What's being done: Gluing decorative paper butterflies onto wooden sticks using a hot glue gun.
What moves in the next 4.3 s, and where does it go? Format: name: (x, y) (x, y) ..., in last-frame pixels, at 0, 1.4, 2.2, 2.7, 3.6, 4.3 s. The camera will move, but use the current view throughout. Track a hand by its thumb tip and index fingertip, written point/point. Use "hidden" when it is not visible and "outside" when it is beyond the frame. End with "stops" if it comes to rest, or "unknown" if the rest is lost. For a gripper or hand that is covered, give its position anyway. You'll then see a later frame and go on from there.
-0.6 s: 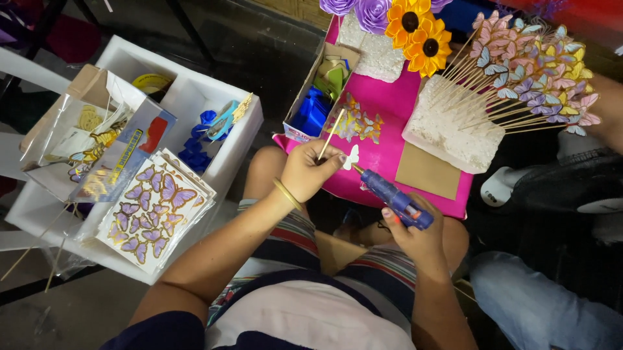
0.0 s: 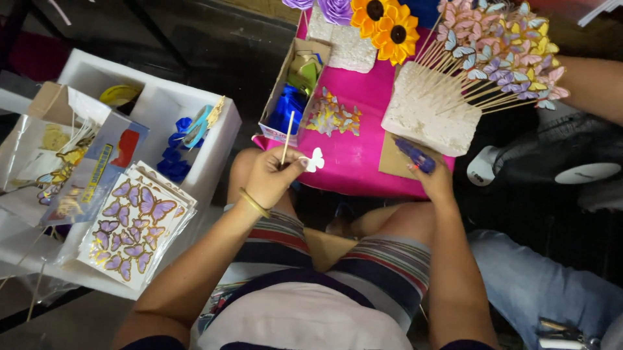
paper butterfly with white back: (314, 160) (341, 184) (346, 180) (346, 180) (489, 162) (540, 106)
thin wooden stick: (287, 138) (415, 217) (361, 223) (360, 223) (423, 192) (501, 113)
left hand: (304, 163)/(305, 159) (333, 181)/(336, 179) (341, 176)/(342, 172) (341, 179)/(342, 176) (345, 231)/(345, 226) (262, 207)/(258, 199)
right hand: (406, 161)/(419, 155) (412, 216)/(413, 213) (358, 214)/(356, 209) (358, 213)/(355, 208) (378, 206)/(373, 206) (469, 123)/(471, 121)

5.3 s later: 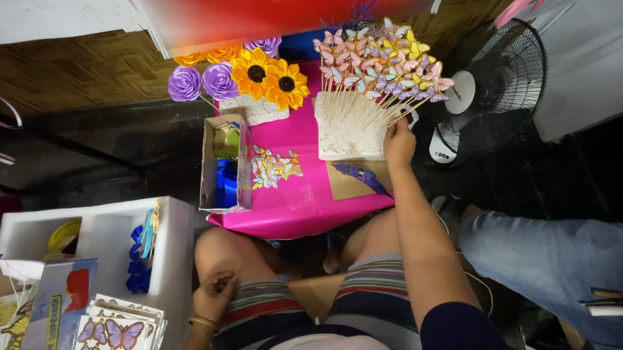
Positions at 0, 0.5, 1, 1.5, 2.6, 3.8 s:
left hand: (235, 279)/(232, 274) (237, 280)/(233, 274) (242, 272)/(237, 273) (240, 270)/(236, 268) (161, 228)/(163, 226) (227, 312)/(229, 317)
right hand: (393, 126)/(394, 125) (393, 127)/(394, 125) (399, 165)/(400, 165) (394, 215)/(393, 210) (354, 250)/(357, 247) (258, 184)/(259, 176)

